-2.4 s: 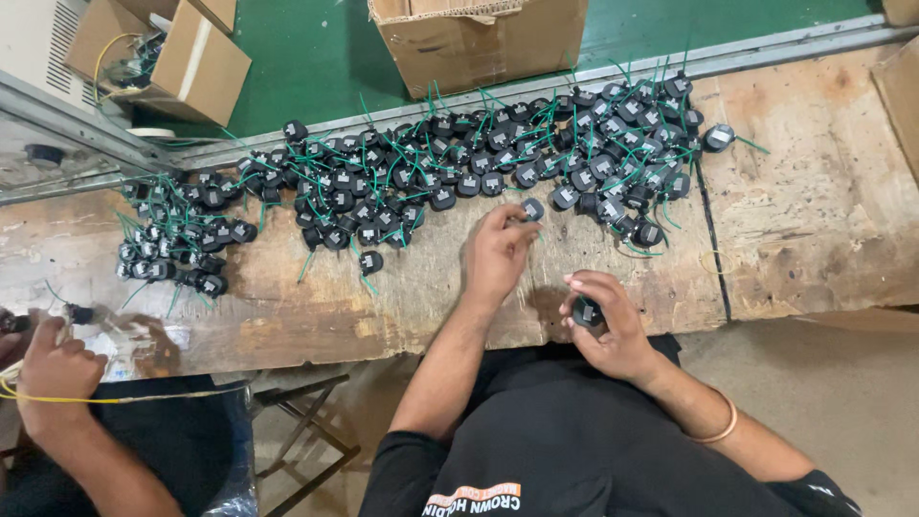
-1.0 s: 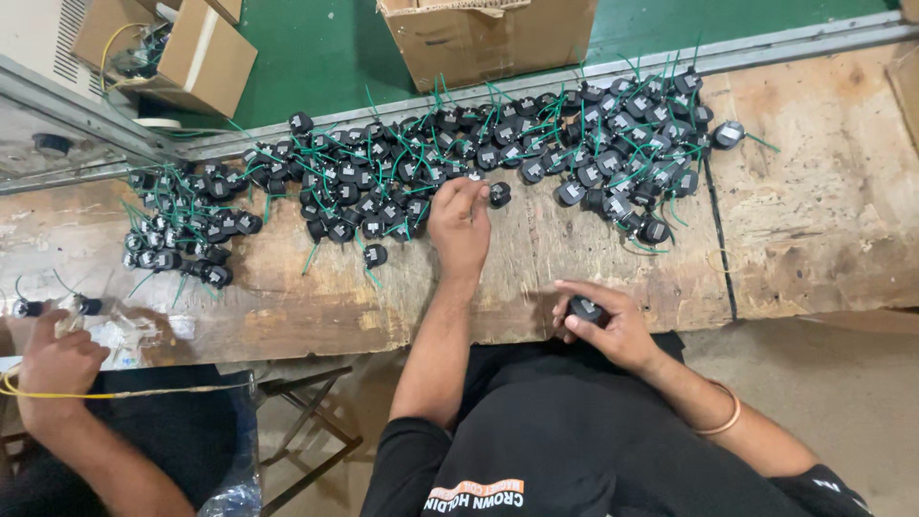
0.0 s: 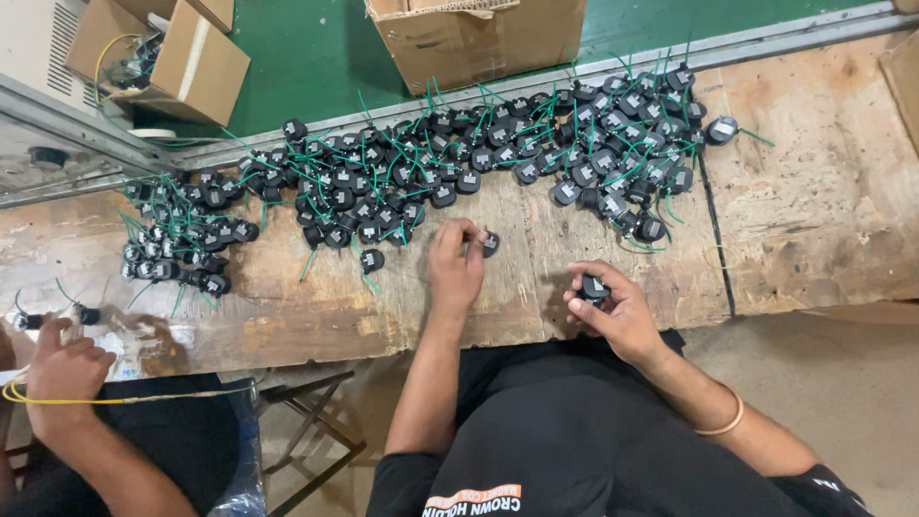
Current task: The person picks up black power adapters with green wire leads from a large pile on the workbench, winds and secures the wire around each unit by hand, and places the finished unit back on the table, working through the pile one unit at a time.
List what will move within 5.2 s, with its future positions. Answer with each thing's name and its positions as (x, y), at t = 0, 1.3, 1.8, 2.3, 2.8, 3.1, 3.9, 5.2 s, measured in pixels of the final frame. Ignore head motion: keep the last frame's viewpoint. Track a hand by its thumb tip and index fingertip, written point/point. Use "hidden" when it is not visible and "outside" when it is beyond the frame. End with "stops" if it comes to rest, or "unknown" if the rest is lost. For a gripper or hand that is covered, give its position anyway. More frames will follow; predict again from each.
black adapter with green wire: (593, 290) (580, 321) (587, 316) (581, 305) (588, 286) hidden hidden hidden
black adapter with green wire: (488, 243) (568, 320) (566, 312) (599, 318) (612, 305) (605, 317) (608, 318) (606, 352)
black adapter with green wire: (481, 159) (481, 159) (481, 159) (479, 159) (521, 241) (577, 309) (577, 308) (574, 351)
pile of black adapters with green wires: (359, 184) (359, 184) (359, 184) (359, 184) (359, 184) (359, 184) (361, 189) (490, 205)
left hand: (494, 239)/(483, 233) (569, 295)/(567, 284) (572, 311)/(555, 300) (515, 184)/(509, 160) (520, 228)/(521, 219) (568, 292)/(570, 288) (367, 200)/(328, 181) (281, 145)/(234, 117)
right hand: (572, 306)/(570, 273) (555, 336)/(558, 305) (556, 332)/(562, 300) (558, 326)/(584, 318) (579, 312)/(578, 264) (568, 326)/(575, 292) (567, 332)/(568, 297) (570, 373)/(564, 341)

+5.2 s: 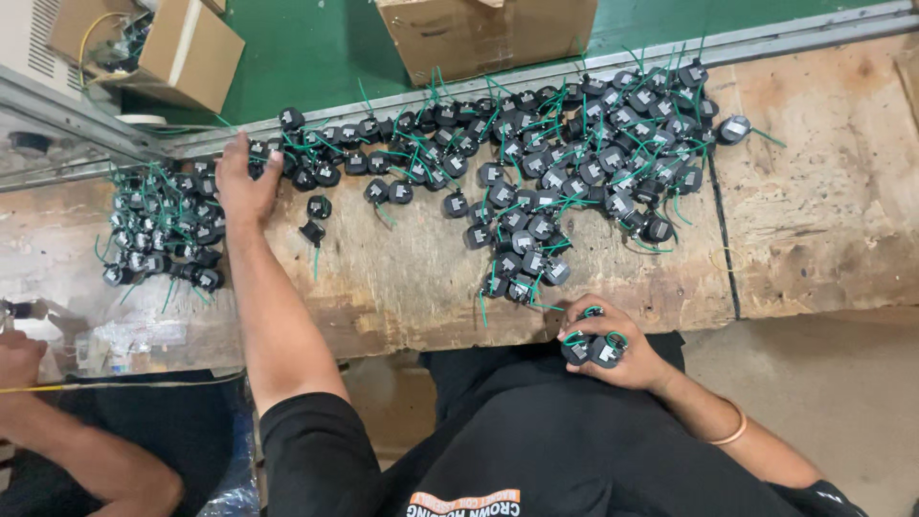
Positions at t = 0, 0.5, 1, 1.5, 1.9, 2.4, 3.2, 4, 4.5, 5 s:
black adapter with green wire: (607, 350) (599, 353) (610, 352) (645, 321) (642, 318) (614, 316) (614, 346) (626, 346) hidden hidden
black adapter with green wire: (576, 349) (569, 353) (578, 352) (617, 313) (614, 310) (588, 304) (587, 337) (598, 340) hidden hidden
black adapter with green wire: hidden hidden hidden (427, 264) (411, 273) (570, 313) (558, 348) (572, 348) hidden hidden
left hand: (286, 133)/(238, 103) (407, 210)/(382, 179) (433, 224)/(417, 200) (434, 263)/(423, 253) (422, 271)/(408, 269) (566, 344)/(564, 334) (552, 325)/(540, 319) (576, 335)/(550, 329) (409, 286)/(393, 270) (466, 282)/(448, 260)
right hand: (570, 370)/(566, 339) (563, 374)/(558, 343) (572, 372)/(567, 342) (625, 334)/(605, 300) (621, 326)/(603, 294) (578, 330)/(578, 289) (571, 358)/(572, 328) (584, 357)/(586, 331) unknown

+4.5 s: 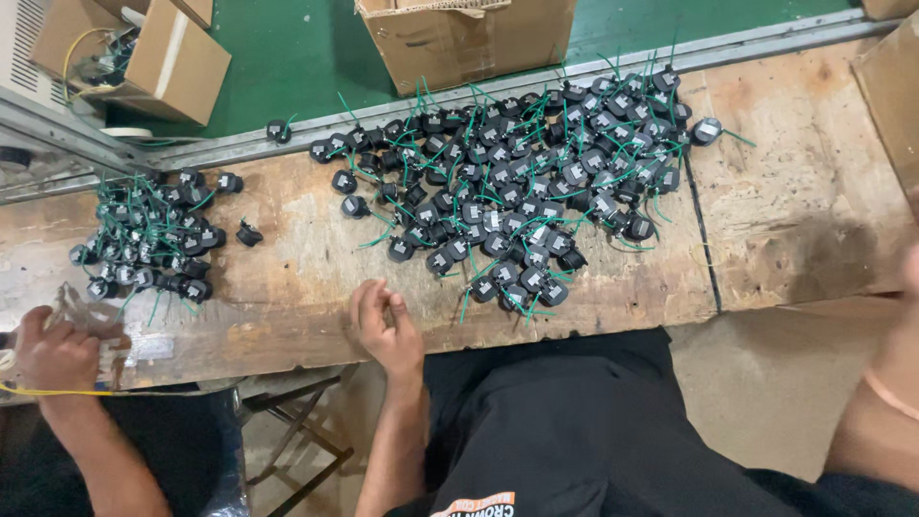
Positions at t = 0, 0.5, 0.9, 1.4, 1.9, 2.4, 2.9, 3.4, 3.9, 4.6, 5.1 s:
black adapter with green wire: (439, 261) (443, 265) (421, 293) (559, 336) (560, 332) (568, 322) (556, 344) hidden hidden hidden hidden
black adapter with green wire: (457, 248) (457, 248) (457, 248) (457, 248) (457, 248) (432, 251) (549, 326) (547, 340) (568, 328) (577, 341) hidden
black adapter with green wire: hidden hidden hidden hidden hidden (457, 246) (457, 246) (457, 246) (457, 258) (558, 341) (558, 337)
left hand: (402, 291)/(386, 276) (458, 286)/(440, 265) (426, 288)/(389, 275) (558, 327)/(555, 314) (536, 318)/(520, 312) (443, 246)/(436, 241) (531, 299)/(531, 292) (551, 335)/(530, 328) (469, 264)/(459, 247) (556, 331)/(564, 320) (497, 305)/(485, 312)

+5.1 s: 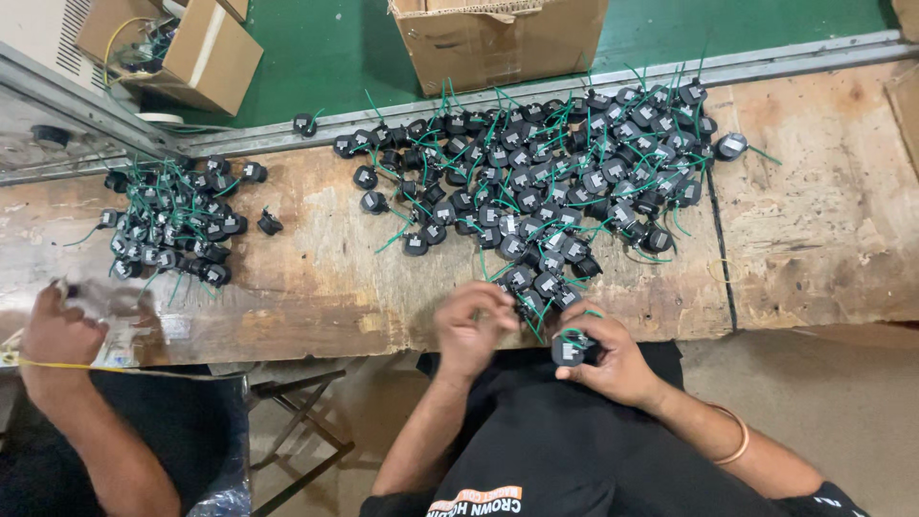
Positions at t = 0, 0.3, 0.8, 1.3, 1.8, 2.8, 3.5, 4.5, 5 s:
black adapter with green wire: (570, 349) (574, 364) (610, 340) (597, 361) (596, 355) (634, 330) (614, 345) hidden hidden
black adapter with green wire: (414, 244) (412, 243) (466, 278) (568, 351) (566, 345) (609, 316) (593, 319) hidden hidden
black adapter with green wire: hidden hidden hidden hidden hidden (426, 276) (560, 330) hidden hidden
black adapter with green wire: hidden hidden hidden hidden hidden (368, 327) (368, 327) (375, 330) (434, 299)
left hand: (509, 312)/(497, 318) (444, 259)/(414, 241) (479, 290)/(433, 263) (564, 331)/(565, 321) (552, 326)/(534, 318) (437, 263)/(421, 248) (563, 337)/(541, 329) (382, 356)/(357, 318) (463, 297)/(449, 269)
right hand: (557, 374)/(561, 340) (551, 390)/(557, 361) (572, 342)/(567, 313) (562, 375)/(561, 335) (564, 361)/(562, 328) (601, 340)/(591, 310) (573, 350)/(584, 308) (894, 169)/outside (584, 352)/(581, 337)

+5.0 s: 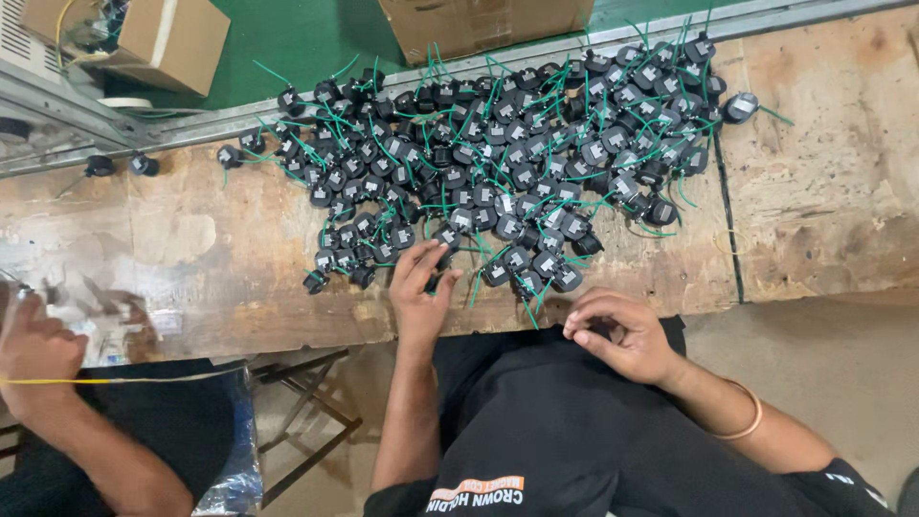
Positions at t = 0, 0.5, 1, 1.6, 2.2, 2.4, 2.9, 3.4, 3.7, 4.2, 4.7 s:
black adapter with green wire: (429, 280) (422, 279) (528, 343) (552, 338) (586, 322) (571, 329) (576, 333) hidden hidden hidden hidden
black adapter with green wire: hidden (440, 256) (440, 256) (440, 256) (411, 285) (543, 329) (557, 335) (594, 322) (587, 324) (595, 329) (604, 322)
left hand: (459, 277)/(443, 249) (410, 295)/(416, 279) (512, 321)/(510, 318) (532, 322)/(508, 316) (439, 283)/(415, 274) (535, 324)/(526, 316) (561, 342)/(542, 331) (344, 329)/(329, 327) (124, 342)/(97, 344) (20, 348)/outside (324, 377)/(286, 345)
right hand: (585, 330)/(581, 315) (576, 330)/(569, 318) (549, 362)/(540, 295) (546, 348)/(543, 320) (562, 336)/(554, 292) (558, 349)/(547, 287) (556, 344)/(549, 320) (565, 332)/(571, 316) (565, 334)/(566, 313) (569, 333)/(577, 317) (578, 338)/(582, 292)

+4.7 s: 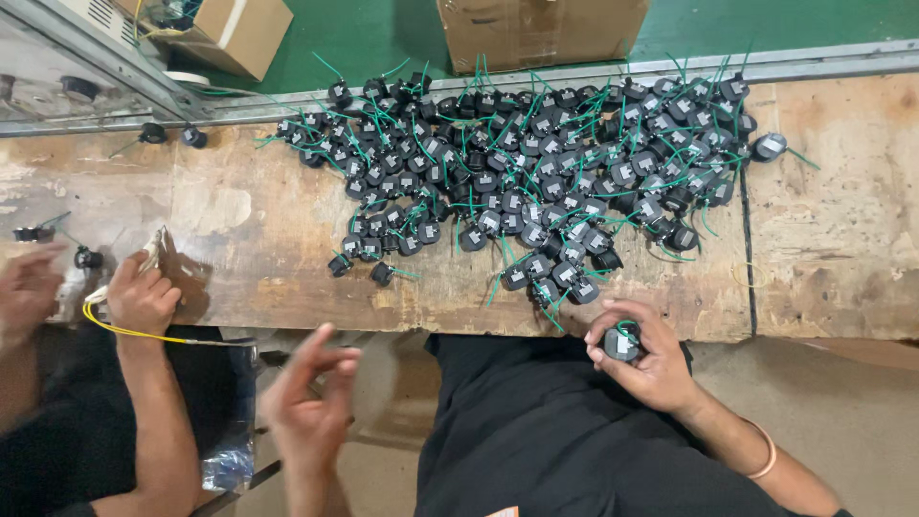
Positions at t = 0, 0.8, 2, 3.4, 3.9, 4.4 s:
black adapter with green wire: (622, 342) (615, 346) (590, 346) hidden hidden hidden
black adapter with green wire: (381, 273) (381, 273) (575, 335) (638, 343) (640, 348) (621, 345)
black adapter with green wire: hidden hidden hidden (510, 276) (480, 279) (573, 347)
left hand: (344, 359)/(313, 323) (629, 450)/(632, 439) (563, 331)/(574, 309) (504, 277)/(503, 252) (500, 269)/(494, 263) (563, 319)/(561, 313)
right hand: (594, 355)/(603, 309) (590, 355)/(582, 327) (561, 361)/(567, 305) (617, 362)/(606, 337) (598, 355)/(598, 337) (590, 358)/(579, 295)

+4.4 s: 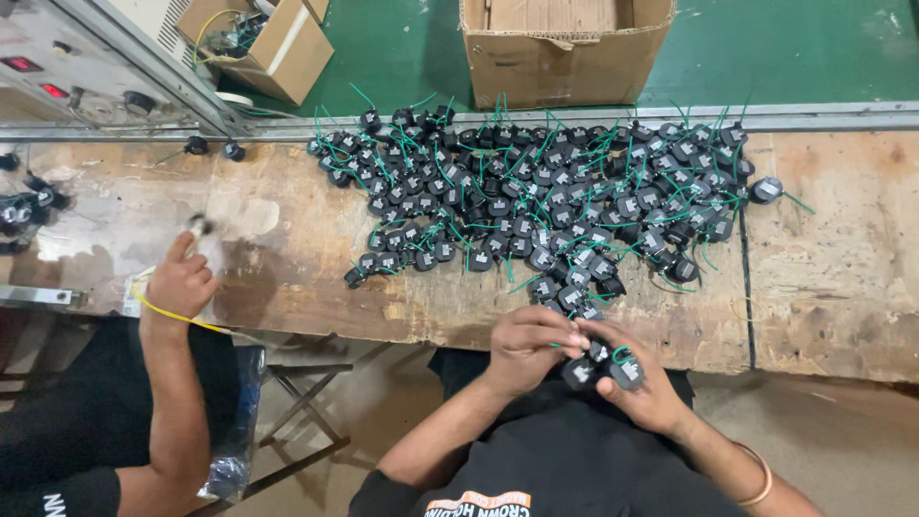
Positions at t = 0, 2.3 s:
left hand: (570, 345)/(568, 338) (515, 306)/(516, 291)
right hand: (596, 385)/(588, 323) (886, 290)/(900, 267)

